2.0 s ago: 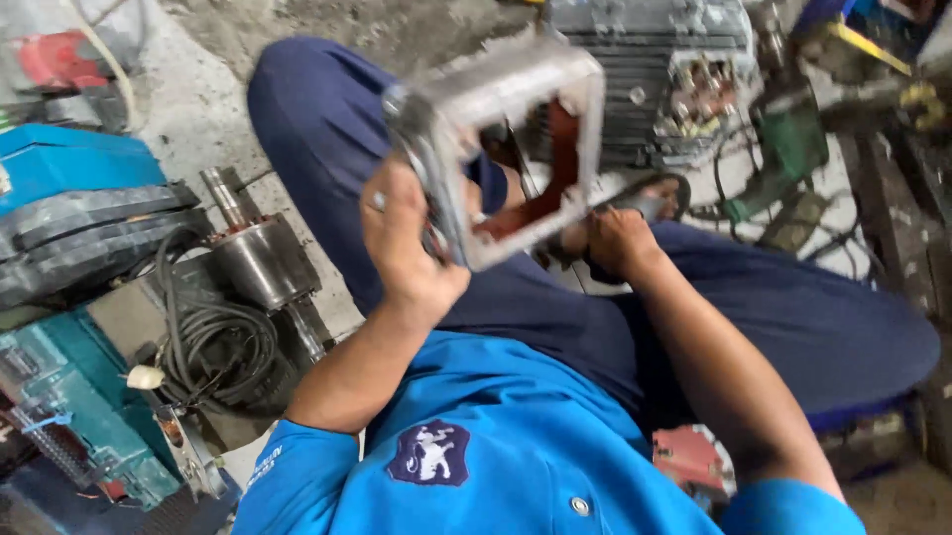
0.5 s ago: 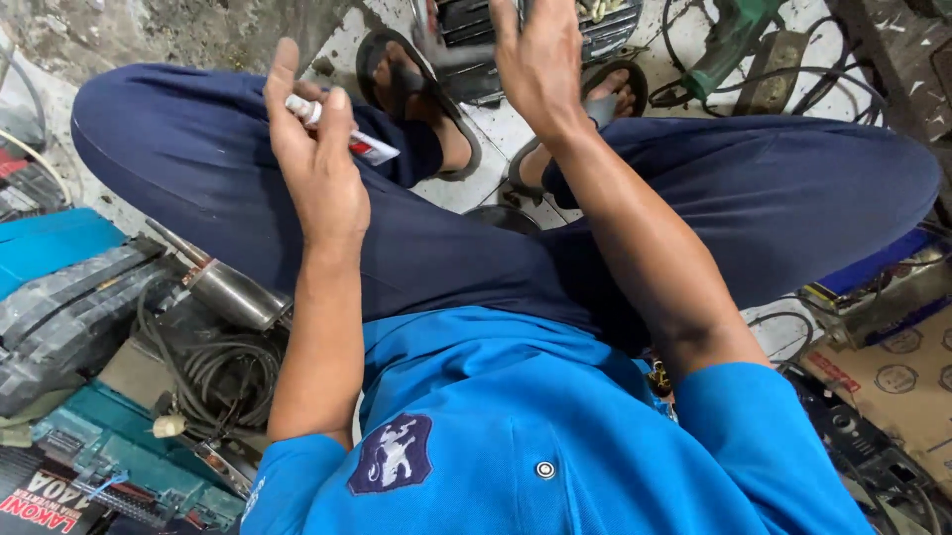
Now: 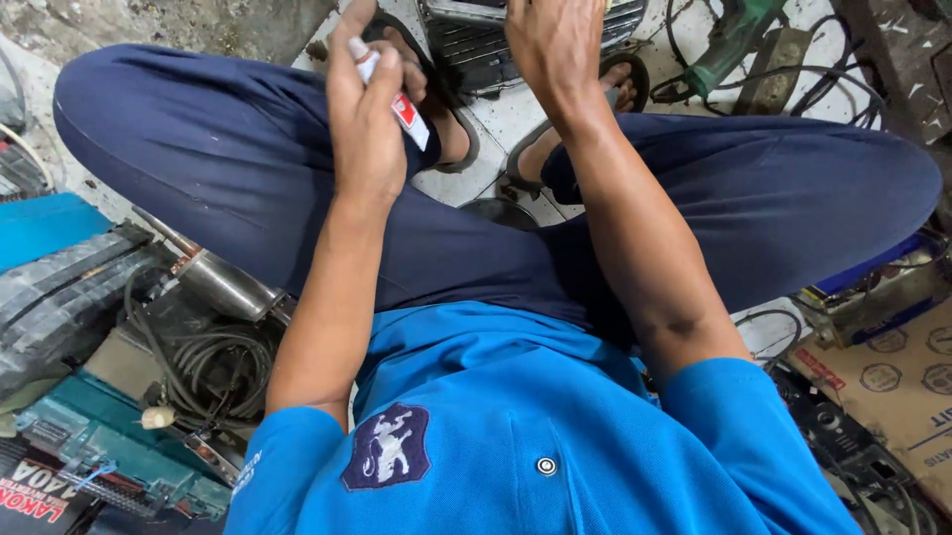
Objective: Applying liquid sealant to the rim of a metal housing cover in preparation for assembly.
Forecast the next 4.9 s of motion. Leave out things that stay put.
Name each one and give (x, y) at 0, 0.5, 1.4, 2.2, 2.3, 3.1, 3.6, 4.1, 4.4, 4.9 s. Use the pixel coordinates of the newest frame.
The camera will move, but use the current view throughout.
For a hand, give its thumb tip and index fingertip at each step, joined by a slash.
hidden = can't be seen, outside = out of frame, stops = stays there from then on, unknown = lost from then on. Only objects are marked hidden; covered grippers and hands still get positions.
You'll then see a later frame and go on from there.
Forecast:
red and white sealant tube: (399, 104) (412, 96) (478, 102) (477, 107) (475, 109) (467, 122) (468, 125) (473, 126) (471, 128) (469, 133)
small white tube cap: (357, 48) (399, 39) hidden (519, 97) hidden hidden hidden hidden (566, 117) (562, 118)
left hand: (391, 53)/(373, 2) (428, 65)/(415, 18) (503, 117)/(492, 91) (518, 124)/(513, 93) (518, 126)/(513, 91) (496, 135)/(495, 102) (468, 124)/(483, 93) (468, 113)/(481, 89) (472, 118)/(479, 91) (469, 123)/(479, 97)

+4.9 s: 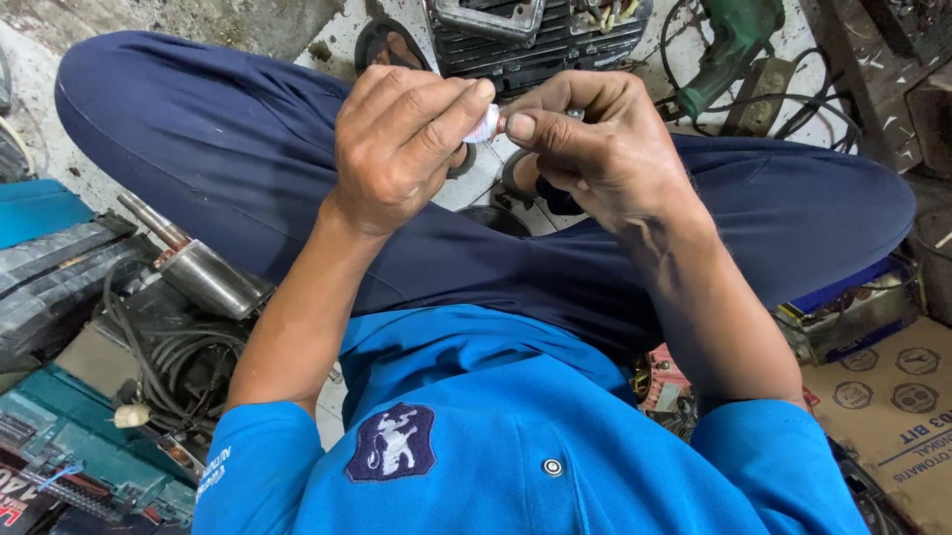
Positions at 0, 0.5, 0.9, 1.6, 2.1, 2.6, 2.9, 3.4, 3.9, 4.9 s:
red and white sealant tube: (480, 126) (482, 129) (483, 118) (450, 101) (450, 169) (430, 152) (392, 145) (396, 145) (407, 158) (423, 180)
small white tube cap: (574, 114) hidden hidden hidden hidden (492, 123) (492, 112) (501, 115) (485, 155) (494, 157)
left hand: (480, 118)/(494, 91) (474, 106)/(486, 89) (471, 100)/(480, 79) (468, 112)/(465, 70) (476, 185)/(467, 155) (466, 163)/(454, 141) (418, 144)/(415, 106) (407, 145)/(407, 110) (431, 162)/(415, 127) (458, 191)/(446, 156)
right hand: (516, 131)/(521, 136) (513, 131)/(510, 134) (494, 149)/(492, 154) (470, 113)/(475, 86) (480, 149)/(497, 145) (518, 69)/(469, 103) (521, 96)/(458, 78) (526, 105)/(490, 106) (470, 177)/(476, 121) (496, 178)/(478, 152)

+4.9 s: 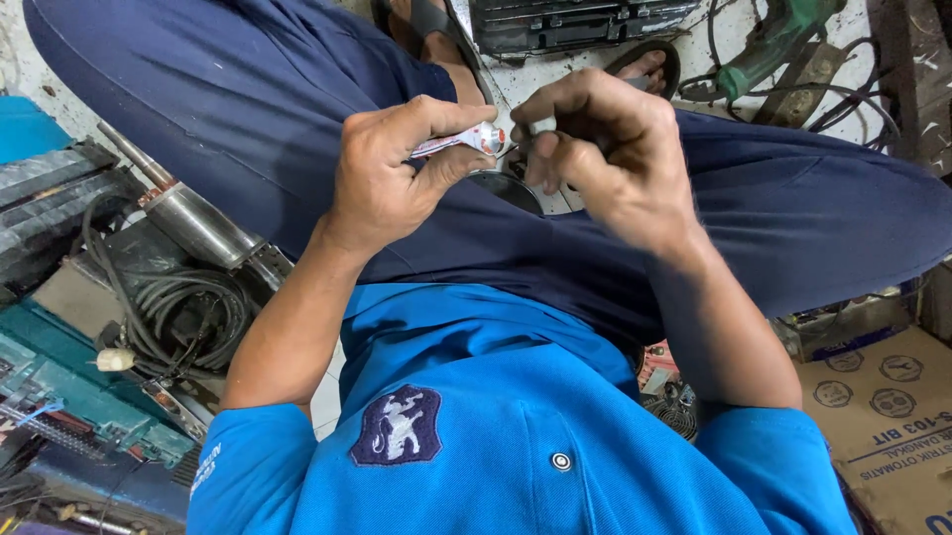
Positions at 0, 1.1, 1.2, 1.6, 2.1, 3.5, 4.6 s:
red and white sealant tube: (458, 143) (490, 151) (493, 147) (501, 127) (505, 113) (434, 86) (436, 55)
small white tube cap: (541, 125) (522, 154) (522, 148) (520, 126) (525, 120) hidden hidden
left hand: (496, 160)/(487, 118) (509, 172)/(516, 133) (511, 167)/(516, 129) (507, 127)/(510, 97) (514, 115)/(517, 85) (507, 117)/(528, 120) (520, 102)/(524, 111)
right hand: (540, 149)/(524, 117) (539, 164)/(534, 155) (538, 159)/(535, 150) (540, 134)/(538, 128) (541, 128)/(558, 116) (533, 132)/(533, 139) (528, 128)/(535, 127)

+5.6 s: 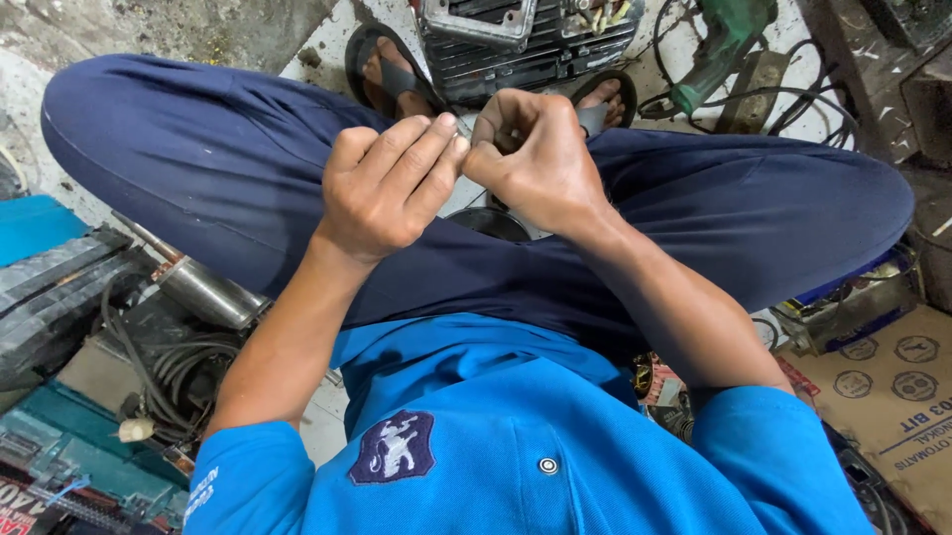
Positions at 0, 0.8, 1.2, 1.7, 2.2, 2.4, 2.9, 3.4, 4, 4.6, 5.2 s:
red and white sealant tube: hidden (446, 142) (450, 149) (453, 164) (435, 157) (433, 155) (433, 167) (436, 173) (458, 195) (462, 174) (447, 172)
small white tube cap: hidden hidden hidden hidden hidden (524, 126) (498, 146) (484, 164) hidden hidden (489, 164)
left hand: (451, 135)/(459, 138) (461, 146)/(452, 122) (467, 155)/(460, 122) (465, 167)/(464, 137) (469, 167)/(457, 136) (468, 170)/(454, 128) (473, 184)/(458, 144) (474, 189)/(462, 160) (469, 193)/(464, 171) (481, 184)/(477, 156) (472, 186)/(471, 158)
right hand: (470, 155)/(483, 163) (489, 143)/(483, 127) (481, 148)/(471, 132) (479, 161)/(490, 152) (515, 163)/(487, 124) (508, 145)/(502, 104) (501, 160)/(496, 122) (497, 171)/(483, 144) (479, 181)/(492, 182) (489, 170)/(505, 177) (485, 181)/(484, 145)

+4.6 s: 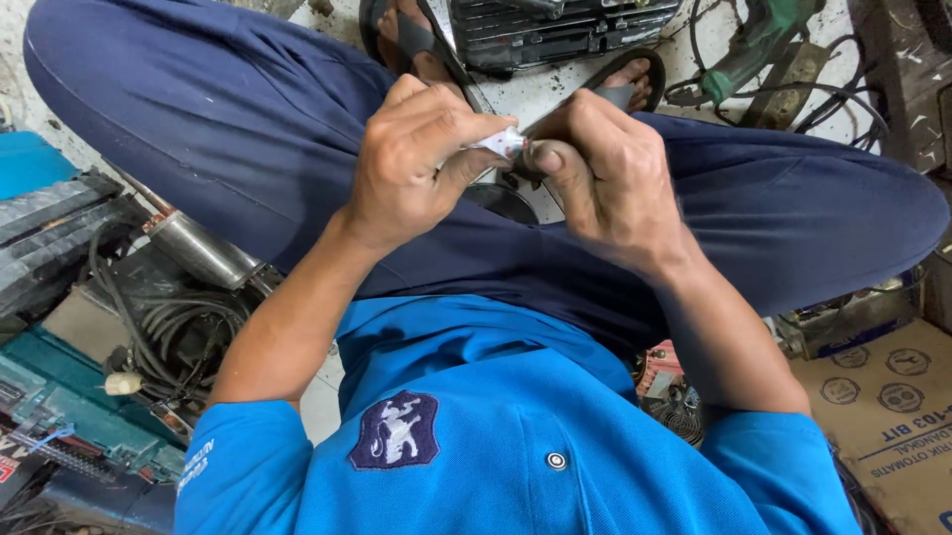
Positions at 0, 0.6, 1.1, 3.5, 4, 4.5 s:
square metal housing cover: (528, 4) (528, 4) (528, 4) (528, 4) (528, 4) outside
red and white sealant tube: (495, 144) (480, 141) (478, 154) (506, 73) (552, 85) (690, 18)
left hand: (515, 157)/(514, 126) (506, 159)/(508, 127) (506, 168)/(502, 143) (534, 83)/(533, 53) (568, 110)/(558, 95) outside
right hand: (528, 142)/(542, 152) (520, 154)/(524, 114) (522, 153)/(522, 136) unknown

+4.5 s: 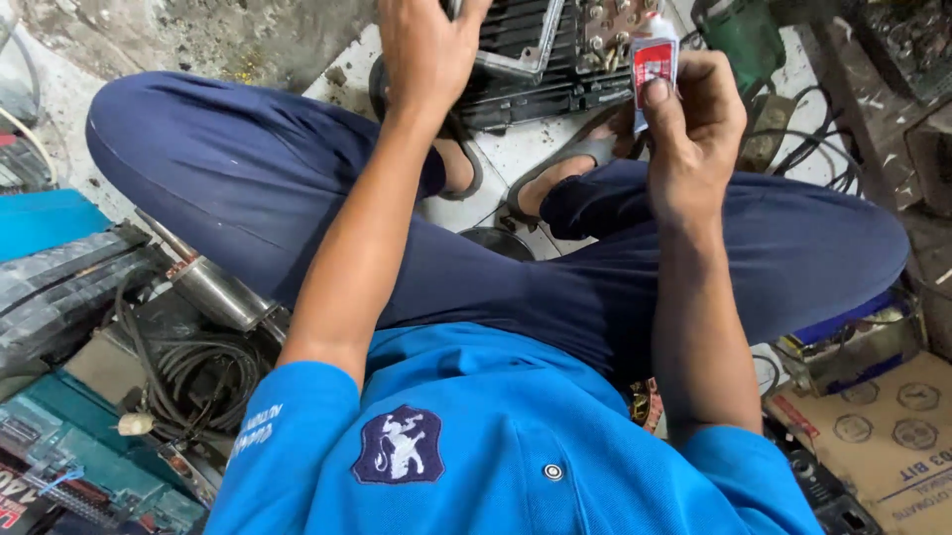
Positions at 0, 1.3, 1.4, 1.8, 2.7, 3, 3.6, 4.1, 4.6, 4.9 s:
square metal housing cover: (504, 30) (470, 89) (455, 100) (458, 102) (437, 98) (434, 102) (434, 104) (428, 106) stops
red and white sealant tube: (653, 74) (724, 91) (691, 83) (615, 68) (599, 54) (588, 67) (561, 61) (478, 68) (485, 67) (475, 85)
left hand: outside (354, 23)/(411, 21) (354, 31)/(402, 44) (360, 40)/(408, 54) (344, 43)/(386, 75) (344, 47)/(388, 71) (349, 52)/(388, 81) (360, 57)/(397, 85) (368, 62)/(407, 77) (367, 64)/(404, 81)
right hand: (648, 84)/(653, 72) (759, 142)/(753, 52) (739, 122)/(714, 46) (676, 79)/(631, 41) (626, 73)/(600, 54) (601, 94)/(596, 80) (533, 77)/(552, 29) (441, 80)/(450, 34) (444, 81)/(441, 35) (444, 89)/(433, 52)

